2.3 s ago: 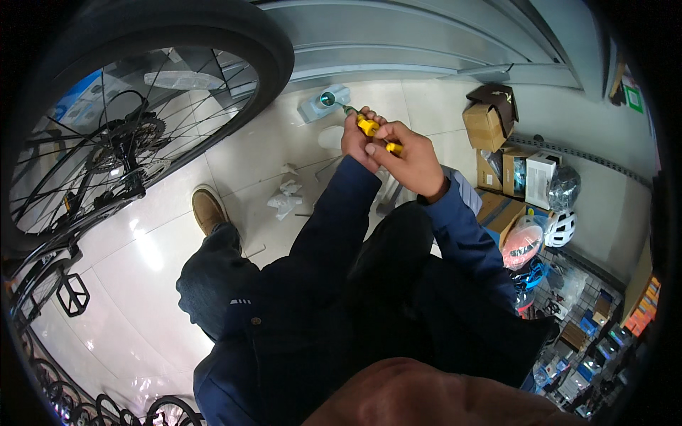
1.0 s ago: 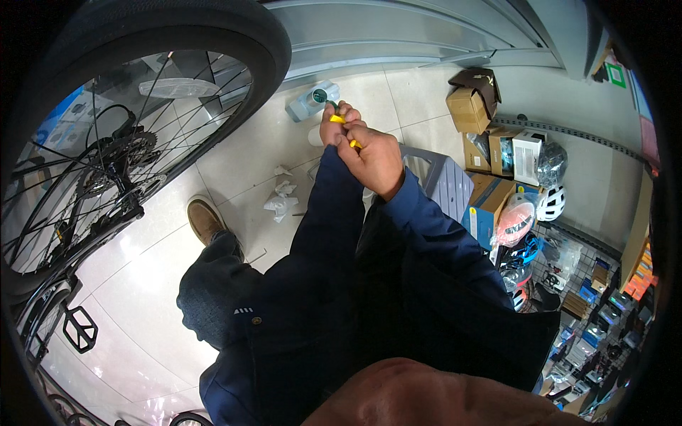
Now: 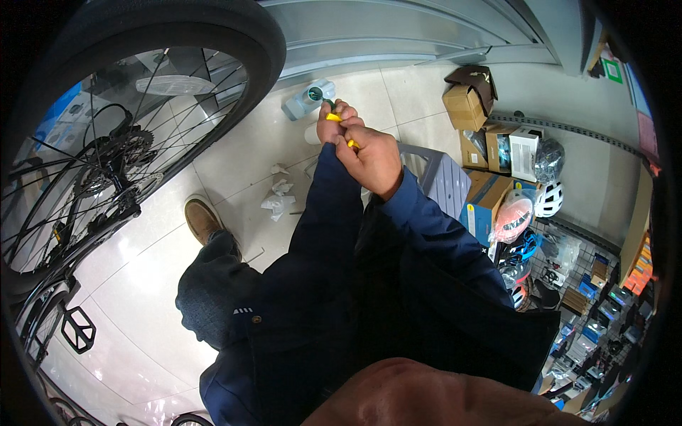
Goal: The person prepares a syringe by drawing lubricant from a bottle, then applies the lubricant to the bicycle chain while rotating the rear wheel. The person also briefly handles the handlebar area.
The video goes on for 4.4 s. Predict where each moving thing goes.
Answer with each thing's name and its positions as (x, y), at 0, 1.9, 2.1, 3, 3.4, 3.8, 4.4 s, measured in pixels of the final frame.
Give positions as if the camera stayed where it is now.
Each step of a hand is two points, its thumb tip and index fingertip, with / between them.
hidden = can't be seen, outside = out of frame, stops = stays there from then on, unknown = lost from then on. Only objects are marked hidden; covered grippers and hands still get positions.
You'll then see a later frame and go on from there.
syringe with yellow handles, green fluid and a tube: (330, 111) (329, 109) (330, 109) (332, 108) (332, 108) (332, 108) (366, 108)
left hand: (324, 102)/(337, 104) (323, 99)/(335, 104) (324, 99)/(335, 104) (321, 97)/(333, 103) (323, 98)/(333, 104) (321, 96)/(333, 101) (352, 104)/(370, 102)
right hand: (339, 141)/(350, 143) (342, 142)/(354, 146) (343, 142)/(355, 145) (345, 141)/(358, 145) (347, 140)/(358, 144) (347, 141)/(357, 144) (406, 134)/(406, 137)

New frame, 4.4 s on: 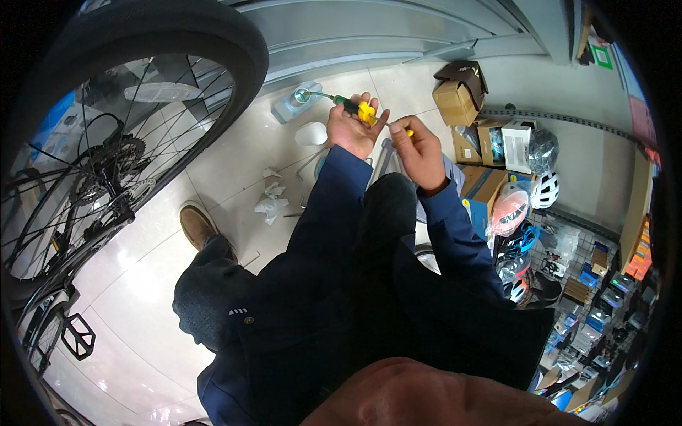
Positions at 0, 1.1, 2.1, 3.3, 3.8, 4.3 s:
syringe with yellow handles, green fluid and a tube: (353, 106) (353, 108) (350, 113) (339, 120) (343, 116) (341, 167)
small crumpled white tissue: (271, 173) (271, 173) (271, 173) (271, 173) (271, 173) (250, 164)
left hand: (340, 103)/(356, 100) (359, 113)/(358, 108) (357, 120)/(355, 110) (339, 119)/(344, 114) (305, 141)/(301, 132) (250, 169)/(246, 165)
right hand: (393, 129)/(394, 133) (375, 127)/(352, 136) (363, 122)/(335, 128) (370, 155)/(366, 148) (365, 144)/(359, 142) (361, 194)/(361, 184)

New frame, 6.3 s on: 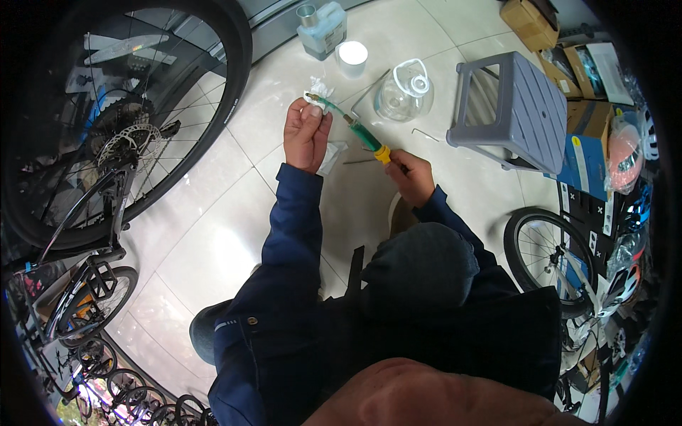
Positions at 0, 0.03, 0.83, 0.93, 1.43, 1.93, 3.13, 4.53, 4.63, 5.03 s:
syringe with yellow handles, green fluid and a tube: (365, 136) (365, 136) (363, 139) (359, 143) (340, 146) (353, 149) (347, 155) stops
small crumpled white tissue: (318, 93) (318, 93) (310, 110) (304, 109) (315, 120) (293, 144) stops
small silver hex key: (425, 134) (425, 134) (425, 134) (425, 134) (425, 134) (425, 134) (394, 134) (105, 198) (105, 198) (105, 192)
left hand: (314, 110)/(309, 98) (316, 110)/(311, 98) (296, 111)/(304, 108) (291, 112)/(300, 109) (306, 122)/(312, 121) (296, 149)/(289, 148) (192, 279)/(187, 265) (115, 180)/(121, 166) stops
right hand: (387, 166)/(387, 160) (387, 166)/(387, 160) (391, 163)/(388, 152) (384, 167)/(381, 158) (360, 171)/(356, 170) (375, 164)/(373, 158) (399, 137)/(392, 128) (121, 170)/(116, 170) (119, 168)/(114, 169) (120, 159)/(112, 161)

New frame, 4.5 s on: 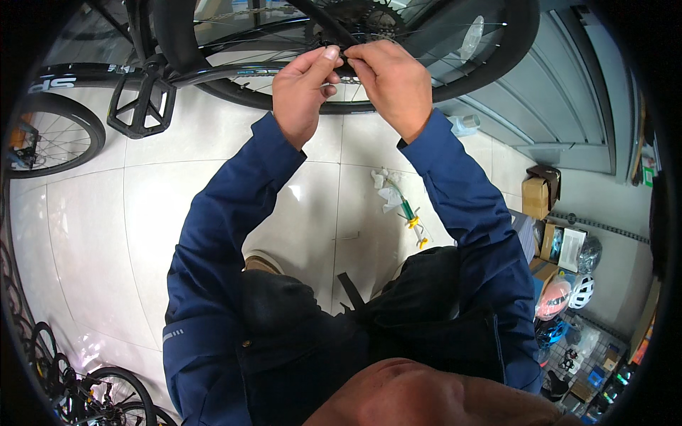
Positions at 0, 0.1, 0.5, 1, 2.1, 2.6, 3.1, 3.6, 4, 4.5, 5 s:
small silver hex key: (342, 55) (342, 55) (349, 52) (356, 50) (357, 24) (365, 58) (370, 86) (366, 116) (369, 73) (285, 35) (346, 104)
left hand: (330, 52)/(337, 52) (331, 51)/(337, 51) (331, 50)/(338, 51) (324, 46)/(337, 49) (306, 46)/(318, 50) (320, 6)/(319, 4) (273, 59)/(266, 61) (332, 77)/(326, 79) (358, 55)/(368, 66) (278, 29)/(274, 16) (319, 78)/(317, 69)
right hand: (355, 60)/(353, 54) (358, 58)/(354, 51) (372, 57)/(367, 47) (381, 46)/(372, 49) (344, 21)/(344, 21) (311, 31)/(328, 24) (368, 97)/(370, 92) (368, 115)/(365, 112) (375, 67)/(368, 64) (296, 37)/(296, 26) (347, 102)/(340, 96)

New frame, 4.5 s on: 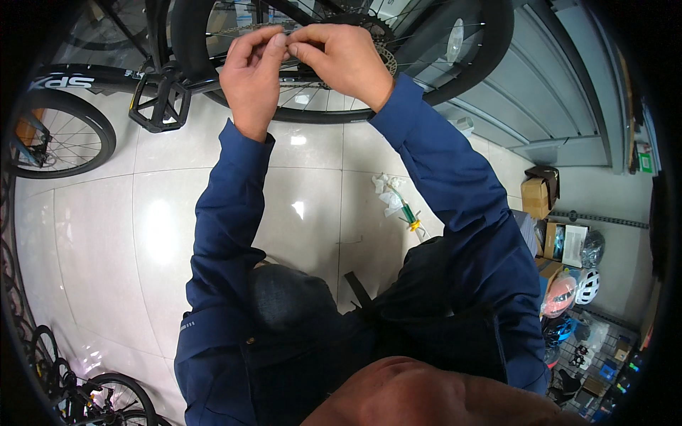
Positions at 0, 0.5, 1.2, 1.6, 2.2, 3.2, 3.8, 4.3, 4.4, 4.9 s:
small silver hex key: (288, 45) (343, 108) (332, 86) (322, 89) (322, 93) (327, 94) (323, 93) (328, 94) (329, 95) (331, 100)
left hand: (281, 41)/(278, 30) (318, 86)/(316, 78) (330, 61)/(326, 64) (313, 92)/(310, 96) (318, 80)/(327, 83) (322, 74)/(330, 75) stops
right hand: (297, 48)/(296, 38) (345, 108)/(339, 103) (337, 87)/(326, 95) (333, 94)/(318, 90) (326, 100)/(312, 104) (314, 103)/(313, 112) (322, 95)/(327, 103) (336, 90)/(318, 96) (338, 90)/(320, 95) (322, 106)/(329, 103)

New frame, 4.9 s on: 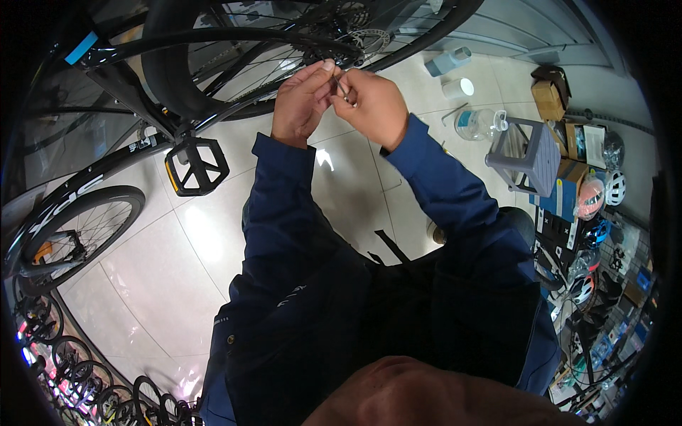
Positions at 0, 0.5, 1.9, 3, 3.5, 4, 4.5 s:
syringe with yellow handles, green fluid and a tube: hidden hidden hidden (390, 131) (388, 136) (340, 132) (335, 131)
small silver hex key: (343, 93) (340, 84) (311, 106) (339, 91) (334, 94) (323, 129) (312, 148)
left hand: (324, 65)/(332, 62) (322, 67)/(331, 61) (297, 65)/(307, 66) (328, 61)/(334, 65) (326, 64)/(338, 66) (320, 135)/(317, 133) (314, 73)/(331, 73)
right hand: (336, 98)/(340, 92) (335, 97)/(339, 99) (413, 136)/(415, 134) (400, 106)/(405, 105) (399, 105)/(401, 105) (328, 91)/(332, 93) (328, 84)/(328, 88)

